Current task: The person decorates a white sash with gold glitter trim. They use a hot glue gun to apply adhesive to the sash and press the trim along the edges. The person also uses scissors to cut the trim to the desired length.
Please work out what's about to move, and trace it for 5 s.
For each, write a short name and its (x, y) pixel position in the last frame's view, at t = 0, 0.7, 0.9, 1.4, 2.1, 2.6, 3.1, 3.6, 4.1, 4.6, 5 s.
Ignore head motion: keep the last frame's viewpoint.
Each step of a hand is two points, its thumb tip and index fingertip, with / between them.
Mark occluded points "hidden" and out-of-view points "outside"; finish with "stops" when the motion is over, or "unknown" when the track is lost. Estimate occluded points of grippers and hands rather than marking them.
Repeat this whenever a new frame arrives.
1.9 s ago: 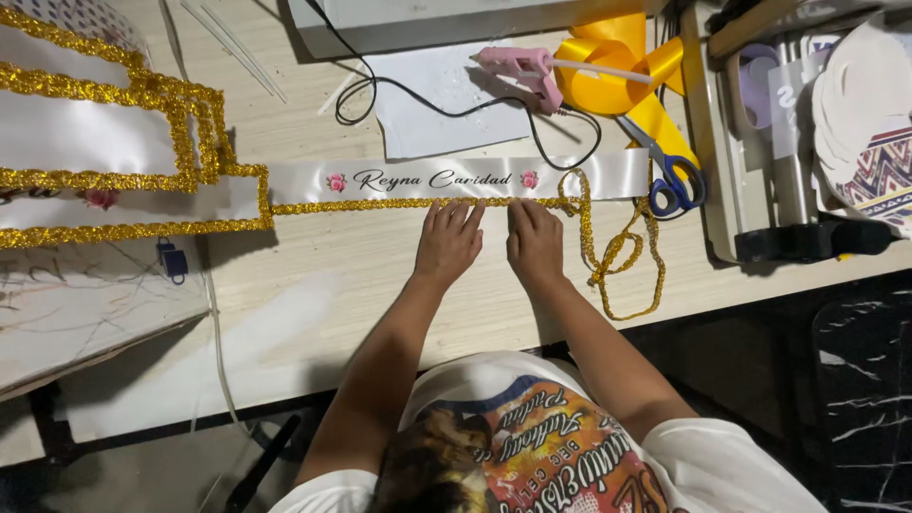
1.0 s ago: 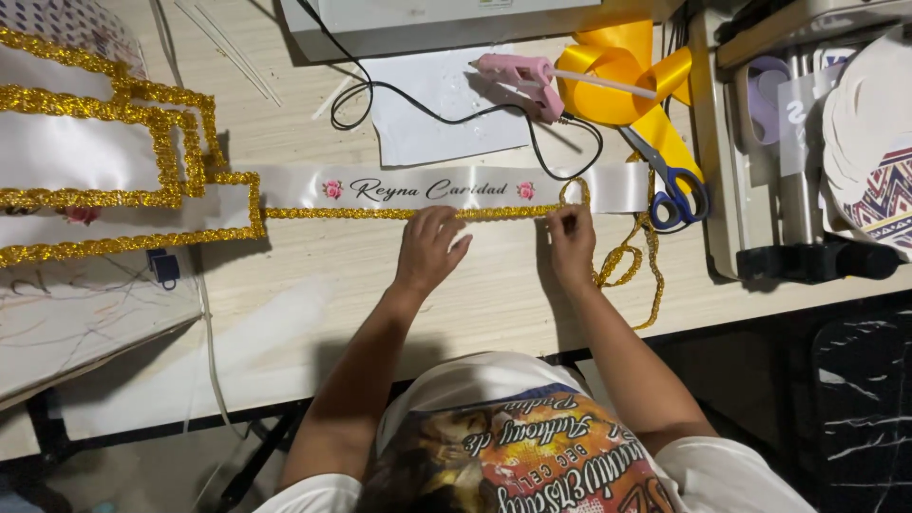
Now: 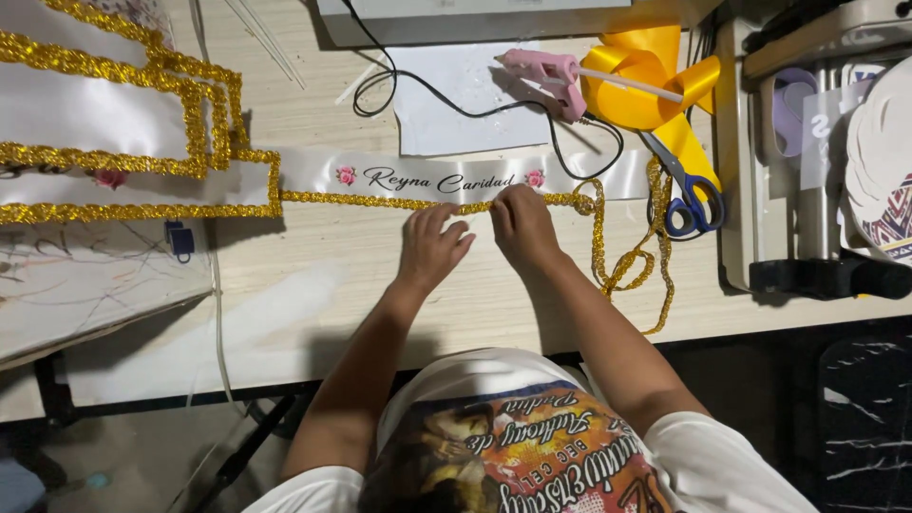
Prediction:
white satin sash printed Reyna Caridad: (439, 178) (442, 173) (441, 176) (449, 180) (471, 189) (400, 139) (392, 164) stops
gold glitter trim strand: (553, 200) (557, 197) (556, 200) (518, 203) (541, 216) (524, 194) (507, 204) (520, 208) stops
left hand: (472, 236)/(465, 225) (270, 232)/(271, 224) (267, 230)/(253, 230) (287, 183)/(270, 192) (328, 173)/(320, 156) (120, 91)/(46, 32) (347, 169)/(343, 154) (436, 202)/(436, 193) (434, 204)/(432, 198) stops
right hand: (497, 203)/(501, 204) (491, 208)/(496, 199) (489, 202)/(491, 200) (526, 183)/(523, 187) (553, 202)/(558, 201) (539, 212)/(549, 188) (518, 211)/(516, 190) (606, 231)/(608, 222) (646, 237)/(657, 240) (565, 210)/(564, 205) (554, 223)/(560, 216)

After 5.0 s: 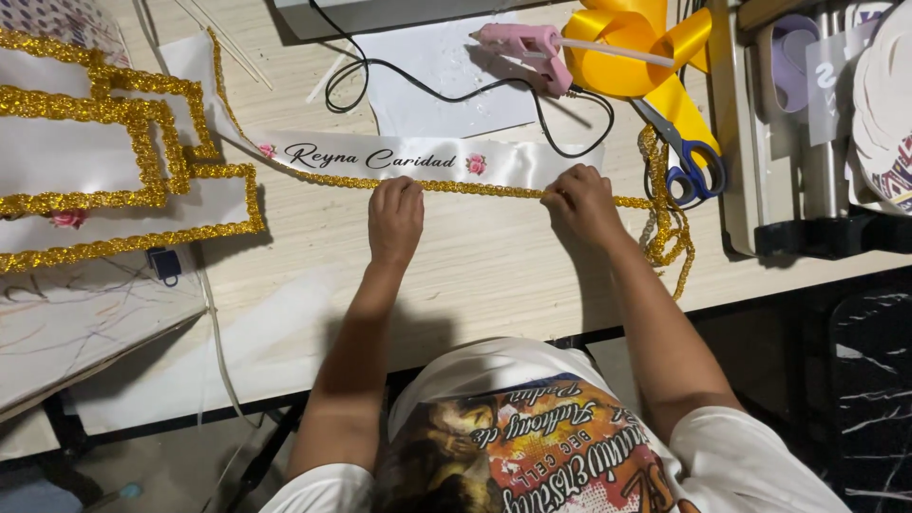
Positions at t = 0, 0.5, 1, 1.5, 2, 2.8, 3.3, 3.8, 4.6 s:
white satin sash printed Reyna Caridad: (369, 157) (370, 154) (369, 157) (366, 169) (375, 168) (376, 179) (367, 180) stops
gold glitter trim strand: (513, 192) (516, 189) (514, 180) (484, 203) (468, 202) (489, 224) (495, 232) (493, 226) (486, 230)
left hand: (419, 197)/(417, 186) (428, 185)/(416, 183) (413, 175)/(406, 169) (433, 194)/(419, 186) (465, 211)/(453, 201) (442, 199)/(432, 203) stops
right hand: (546, 201)/(552, 193) (572, 193)/(579, 188) (572, 198)/(574, 185) (480, 258)/(467, 245) (462, 272)/(448, 256) (568, 200)/(581, 160) (536, 264)/(546, 249) (549, 212)/(552, 203) (519, 236)/(525, 232)

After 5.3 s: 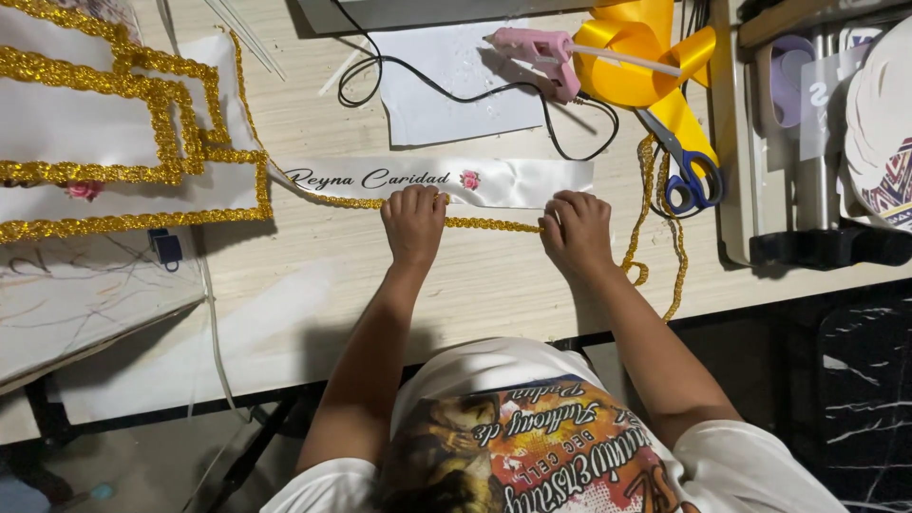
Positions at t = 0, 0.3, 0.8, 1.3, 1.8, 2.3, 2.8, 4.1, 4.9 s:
pink hot glue gun: (542, 53) (542, 53) (542, 53) (510, 41) (521, 87) (475, 161) (471, 163) (524, 160) (556, 147)
right hand: (545, 220)/(551, 206) (557, 199)/(561, 184) (572, 128)/(587, 106) (519, 67)/(530, 48) (539, 101)/(535, 86) (492, 177)/(486, 158) (489, 176)/(484, 160) (540, 174)/(538, 159) (573, 163)/(573, 156)

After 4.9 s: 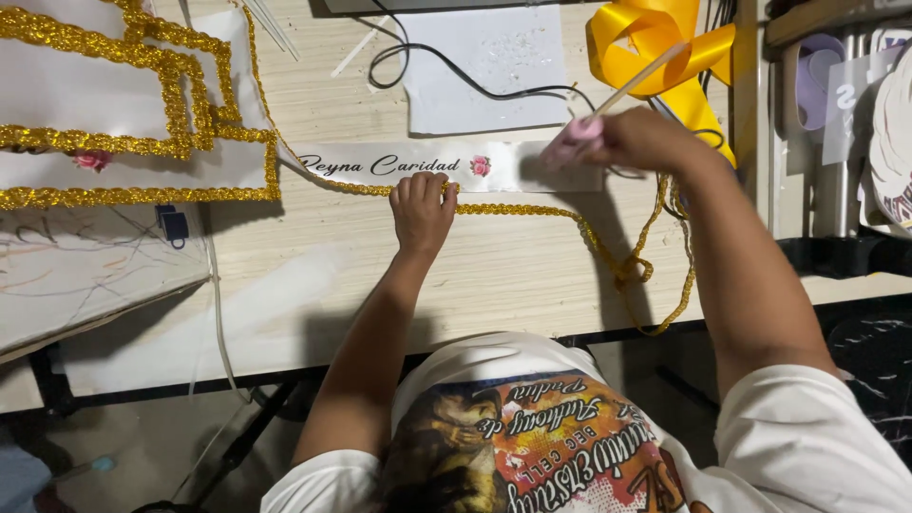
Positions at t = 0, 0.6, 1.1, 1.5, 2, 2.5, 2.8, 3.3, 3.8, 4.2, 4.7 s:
gold glitter trim strand: (510, 209) (509, 210) (506, 206) (481, 213) (507, 191) (523, 180) stops
pink hot glue gun: (574, 141) (544, 24) (559, 35) stops
left hand: (452, 186)/(443, 178) (450, 186)/(442, 176) (440, 179)/(437, 171) (442, 184)/(452, 191) (453, 194)/(456, 185) (456, 195)/(460, 186) (450, 195)/(459, 181) (443, 199)/(473, 181) stops
right hand: (590, 159)/(590, 152) (552, 49)/(555, 32) (529, 189)/(527, 182) (463, 207)/(464, 202) (507, 200)/(509, 204) (545, 177)/(550, 178) (543, 177)/(554, 180) (540, 177)/(551, 180) (542, 181)/(550, 167) (543, 193)/(536, 178) (529, 200)/(526, 190)

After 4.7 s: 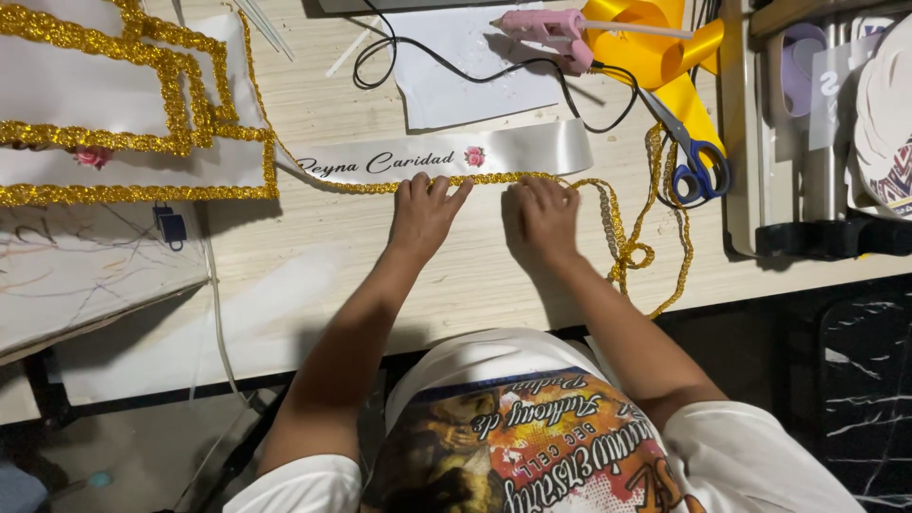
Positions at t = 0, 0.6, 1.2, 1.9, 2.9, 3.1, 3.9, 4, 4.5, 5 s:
right hand: (527, 196)/(524, 187) (529, 193)/(531, 175) (529, 199)/(529, 175) (530, 191)/(519, 178) (496, 209)/(494, 186) (494, 204)/(493, 180) (527, 204)/(519, 176) (533, 203)/(523, 172) (542, 198)/(530, 169) (534, 193)/(525, 171)

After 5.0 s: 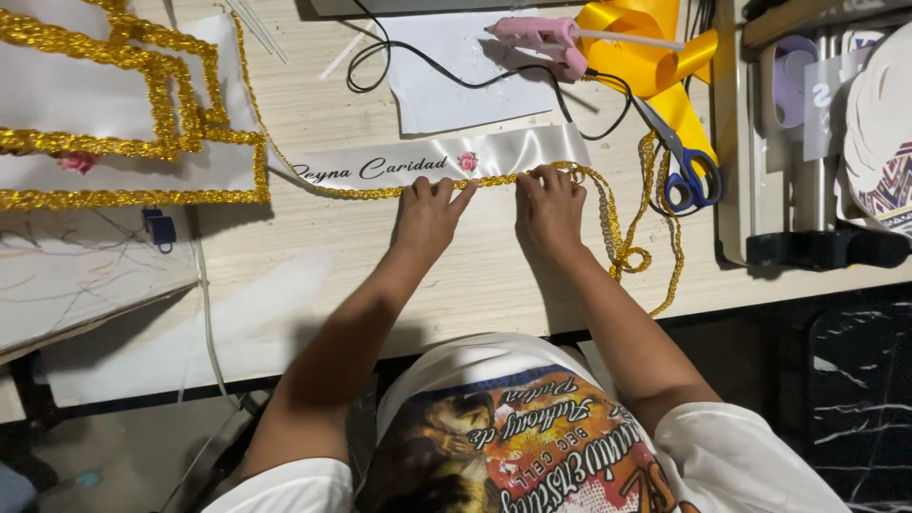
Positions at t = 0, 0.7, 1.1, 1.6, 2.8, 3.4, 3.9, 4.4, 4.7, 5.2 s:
white satin sash printed Reyna Caridad: (363, 165) (363, 166) (367, 165) (385, 154) (332, 166) (427, 141) (328, 195) (334, 207) stops
gold glitter trim strand: (510, 178) (512, 179) (516, 182) (522, 175) (480, 185) (481, 184) (482, 185) (486, 188) (498, 185) (489, 179)
left hand: (441, 209)/(472, 181) (442, 209)/(438, 195) (442, 200)/(436, 191) (481, 194)/(484, 184) (340, 191)/(334, 183) (434, 197)/(430, 185) (254, 224)/(256, 218) (278, 247)/(273, 228) (486, 196)/(484, 181) (459, 202)/(461, 190)
right hand: (531, 198)/(521, 176) (565, 176)/(567, 174) (486, 208)/(487, 198) (494, 202)/(495, 184) (540, 187)/(546, 173) (543, 184)/(543, 162) (544, 181)/(543, 167) (545, 180)/(545, 169) (555, 185)/(553, 170) (561, 191)/(565, 170)

